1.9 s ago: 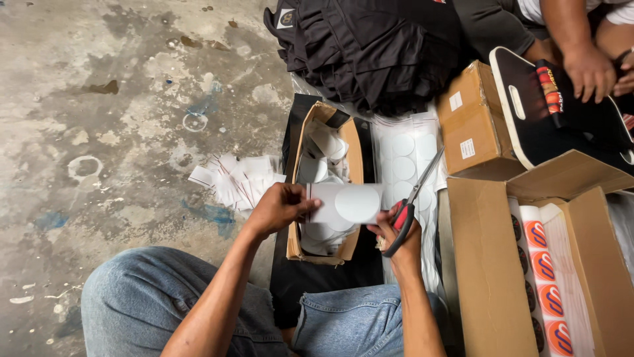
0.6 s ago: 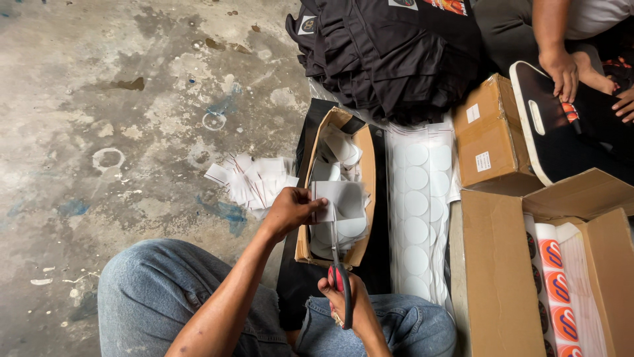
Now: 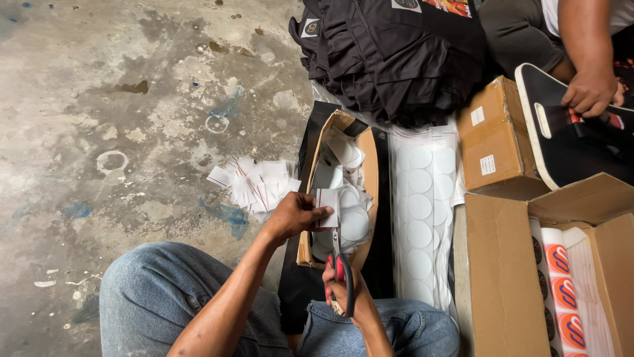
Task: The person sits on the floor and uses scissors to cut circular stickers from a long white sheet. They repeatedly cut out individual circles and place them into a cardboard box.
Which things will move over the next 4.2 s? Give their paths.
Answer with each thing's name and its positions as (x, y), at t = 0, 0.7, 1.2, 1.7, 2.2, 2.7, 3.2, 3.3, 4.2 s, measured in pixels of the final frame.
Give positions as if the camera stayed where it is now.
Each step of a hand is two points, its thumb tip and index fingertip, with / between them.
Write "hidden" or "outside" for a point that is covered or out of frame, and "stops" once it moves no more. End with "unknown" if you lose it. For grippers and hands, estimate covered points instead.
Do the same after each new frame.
red and black scissors: (340, 264) (399, 286) (388, 266) (379, 250) stops
short white sticker sheet piece: (328, 208) (273, 178) hidden hidden hidden hidden hidden hidden hidden
long white strip of round stickers: (418, 213) (418, 213) (418, 213) (418, 213) (428, 224) (430, 238) (392, 261) (406, 274) (431, 307)
left hand: (334, 216)/(312, 225) (291, 197)/(245, 165) (321, 219)/(299, 188) (326, 218)/(303, 190) (326, 221)/(305, 193) (383, 230)/(354, 208) (365, 253)/(400, 251) (384, 294)/(384, 235) (422, 314)/(485, 287)
right hand: (323, 275)/(323, 281) (378, 286)/(395, 308) (384, 252)/(386, 252) (396, 253)/(420, 247) (410, 256)/(416, 253) (439, 247)/(429, 225) (406, 344)/(386, 318) outside/(397, 341) outside/(383, 354)

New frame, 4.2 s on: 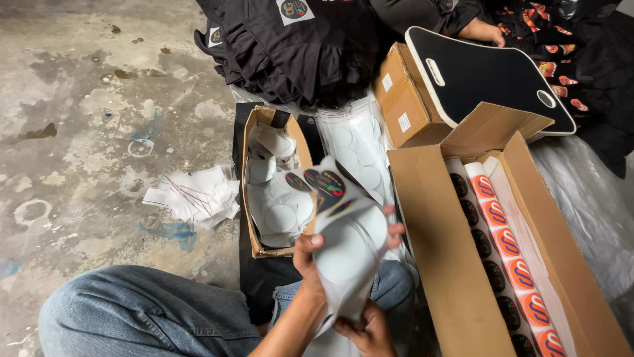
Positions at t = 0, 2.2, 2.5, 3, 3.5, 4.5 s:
long white strip of round stickers: (345, 243) outside (257, 343) (259, 343) (259, 340) (249, 339)
long white strip of round stickers: hidden outside (192, 349) (224, 325) (225, 319) outside
right hand: (339, 330)/(345, 308) (316, 287)/(315, 283) (324, 272)/(325, 260) (327, 301)/(326, 291) (333, 300)/(334, 297) (339, 263)/(340, 265)

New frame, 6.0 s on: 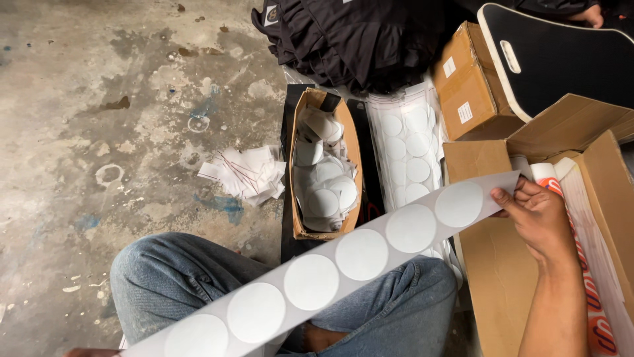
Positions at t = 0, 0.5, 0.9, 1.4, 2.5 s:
red and black scissors: (371, 210) (371, 210) hidden hidden (313, 210)
long white strip of round stickers: (311, 282) (282, 290) (334, 270) (297, 245) (195, 201)
right hand: (496, 196)/(496, 187) (420, 224)/(422, 219) (417, 220)/(419, 220) (389, 216)/(387, 211) (311, 238)/(306, 232)

